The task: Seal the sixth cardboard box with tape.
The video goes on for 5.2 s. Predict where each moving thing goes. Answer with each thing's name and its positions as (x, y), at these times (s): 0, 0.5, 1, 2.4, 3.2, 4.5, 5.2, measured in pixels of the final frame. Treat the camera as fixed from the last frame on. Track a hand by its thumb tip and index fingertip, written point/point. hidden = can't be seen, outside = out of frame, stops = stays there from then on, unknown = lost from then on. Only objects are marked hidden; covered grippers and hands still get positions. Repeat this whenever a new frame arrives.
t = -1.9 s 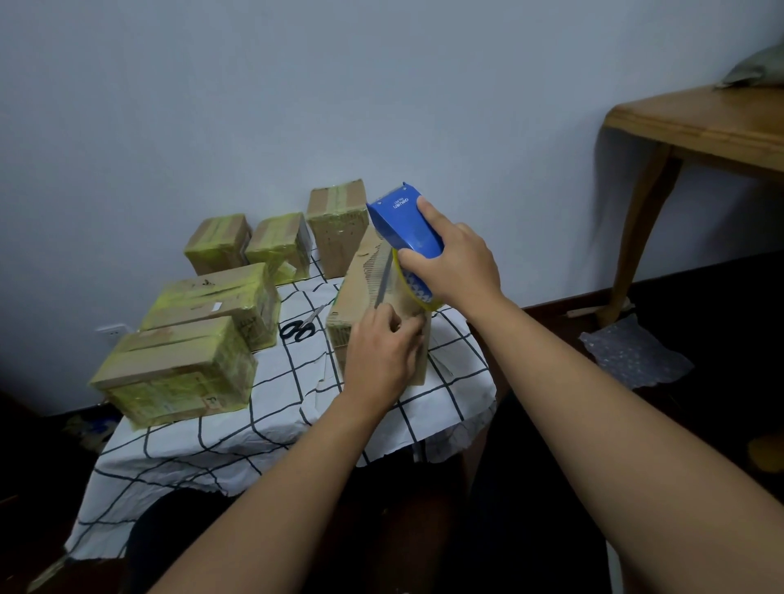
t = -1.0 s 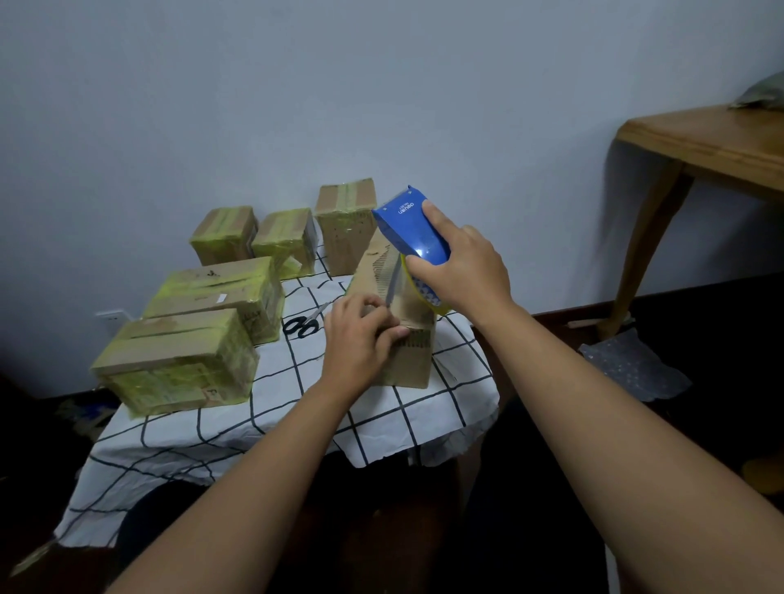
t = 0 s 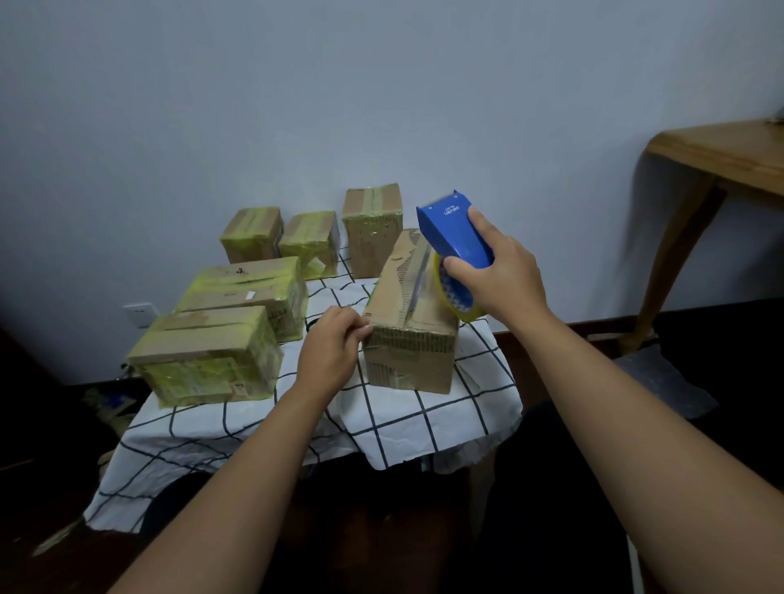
blue tape dispenser with yellow tape roll: (456, 247) (520, 235) (539, 207) (480, 285) (455, 334) (478, 304) (485, 304)
long brown cardboard box with dark seam: (413, 314) (420, 293) (443, 320) (421, 287) (422, 280) (422, 280) (429, 285)
left hand: (366, 327)/(363, 332) (479, 328)/(432, 290) (383, 303)/(402, 273) (405, 299)/(412, 289) (380, 317)/(378, 324) (378, 305)/(381, 320) (402, 327)/(400, 294)
right hand: (452, 257)/(475, 204) (510, 236)/(553, 197) (528, 209)/(575, 159) (478, 289)/(491, 232) (452, 349)/(439, 284) (466, 307)/(440, 265) (477, 304)/(449, 264)

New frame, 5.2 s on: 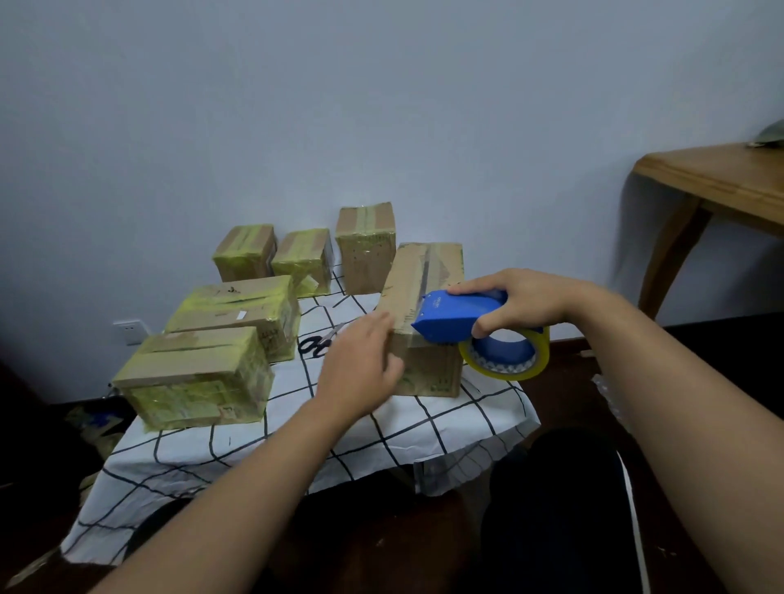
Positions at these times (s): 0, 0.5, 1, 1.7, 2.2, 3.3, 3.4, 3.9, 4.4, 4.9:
blue tape dispenser with yellow tape roll: (477, 327) (479, 326) (515, 339) (519, 345) (553, 357) (528, 288) (517, 275) (503, 334) stops
long brown cardboard box with dark seam: (419, 314) (426, 310) (442, 306) (454, 307) (460, 308) (479, 303) (476, 303) (458, 304) (456, 312) (454, 314)
left hand: (394, 350)/(392, 316) (393, 358)/(405, 332) (407, 355)/(412, 333) (443, 366)/(449, 330) (450, 362)/(457, 329) (464, 344)/(468, 320) (463, 349)/(467, 318) (446, 362)/(472, 326) (452, 359)/(477, 327) (466, 358)/(476, 338)
right hand: (468, 328)/(441, 287) (476, 329)/(448, 289) (510, 346)/(483, 301) (517, 359)/(499, 308) (554, 370)/(525, 322) (522, 289)/(528, 246) (511, 272)/(526, 233) (495, 337)/(524, 306) stops

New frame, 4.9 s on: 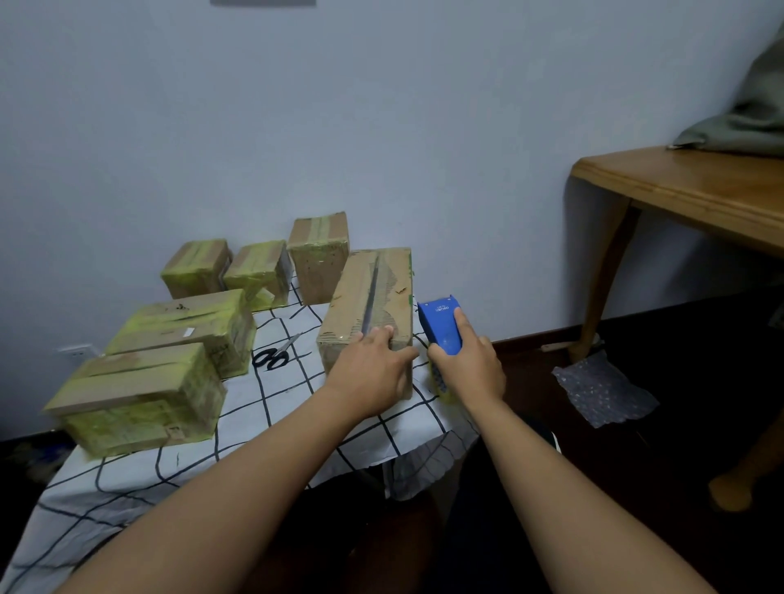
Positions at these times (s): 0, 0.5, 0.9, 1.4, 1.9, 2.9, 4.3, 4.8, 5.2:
blue tape dispenser with yellow tape roll: (442, 336) (443, 336) (443, 332) (396, 257) (394, 258) stops
left hand: (406, 358)/(417, 339) (406, 362)/(413, 336) (401, 366)/(415, 324) (418, 362)/(387, 343) (415, 361)/(396, 350) (399, 347)/(387, 345) (387, 379)/(391, 351) (401, 339)/(383, 345) (392, 333)/(384, 336)
right hand: (434, 341)/(461, 306) (435, 342)/(462, 307) (434, 332)/(462, 300) (389, 262)/(418, 222) (389, 264)/(415, 223) (388, 266)/(411, 223) (389, 266)/(414, 223) (386, 268)/(409, 223) (386, 268)/(408, 223)

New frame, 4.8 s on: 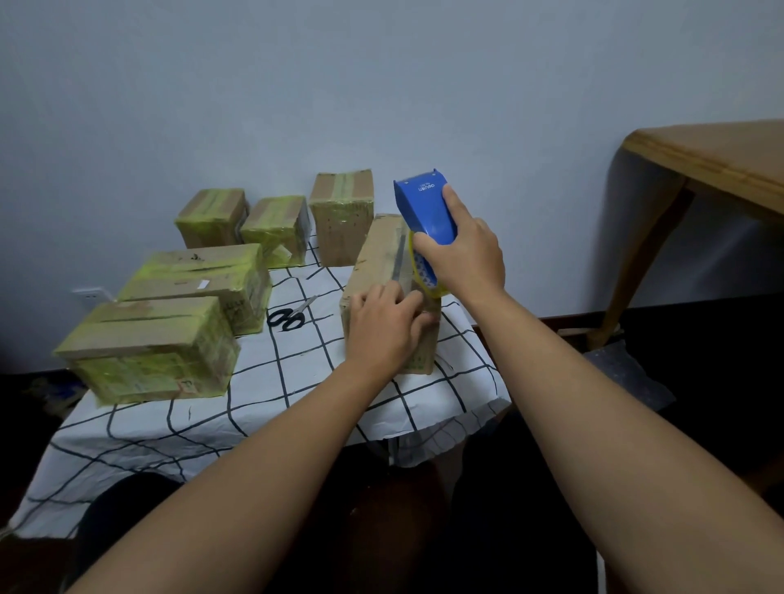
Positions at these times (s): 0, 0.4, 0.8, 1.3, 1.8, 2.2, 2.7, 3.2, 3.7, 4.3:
left hand: (431, 312)/(410, 316) (421, 304)/(412, 307) (419, 317)/(400, 313) (411, 321)/(398, 309) (396, 312)/(376, 312) (394, 323)/(379, 308) (371, 305)/(355, 296) (369, 325)/(353, 294) (345, 303)/(349, 291) (348, 320)/(346, 293)

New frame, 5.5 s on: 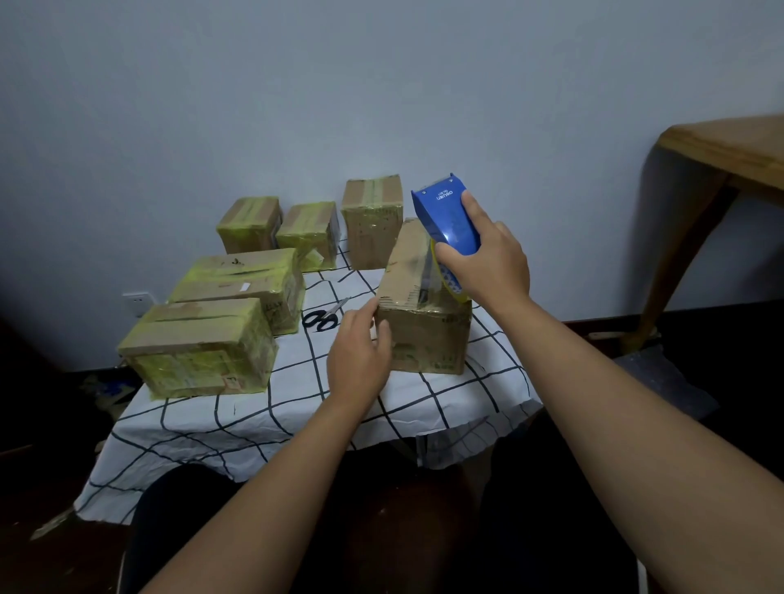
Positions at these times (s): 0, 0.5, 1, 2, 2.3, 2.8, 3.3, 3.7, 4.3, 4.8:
blue tape dispenser with yellow tape roll: (447, 230) (448, 231) (452, 229) (455, 230) (457, 231) (520, 258) (538, 248) (507, 240) (484, 241) (451, 263)
long brown cardboard box with dark seam: (421, 300) (424, 299) (424, 298) (421, 290) (421, 289) (429, 287) (452, 244) (439, 224) (436, 213) (431, 213)
left hand: (382, 320)/(381, 294) (392, 311)/(394, 308) (417, 317)/(416, 309) (456, 315)/(451, 316) (458, 319)/(456, 316) (426, 330)/(424, 294) (450, 290)/(450, 257) (439, 255)/(437, 233) (436, 236)/(432, 213) (423, 238)/(421, 264)
right hand: (445, 242)/(470, 190) (445, 243)/(470, 191) (449, 243)/(476, 191) (451, 244)/(480, 190) (451, 243)/(480, 189) (513, 258)/(552, 219) (527, 244)/(571, 211) (498, 241)/(535, 211) (477, 247)/(506, 211) (451, 278)/(465, 224)

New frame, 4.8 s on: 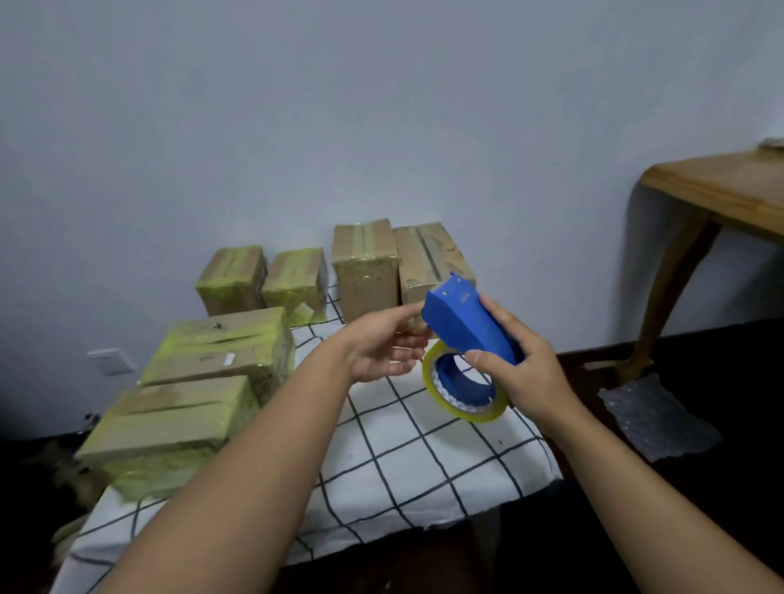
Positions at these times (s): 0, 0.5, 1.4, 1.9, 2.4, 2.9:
blue tape dispenser with yellow tape roll: (467, 340) (443, 403) (433, 382) (427, 353) (429, 351) (441, 374)
left hand: (431, 308)/(430, 337) (357, 307)/(336, 325) (387, 334)/(402, 329) (440, 398)/(419, 329) (440, 401)/(413, 338) (405, 404)/(403, 387)
right hand: (467, 356)/(480, 298) (435, 417)/(441, 346) (436, 370)/(446, 322) (438, 356)/(443, 324) (430, 345)/(449, 319) (444, 360)/(451, 346)

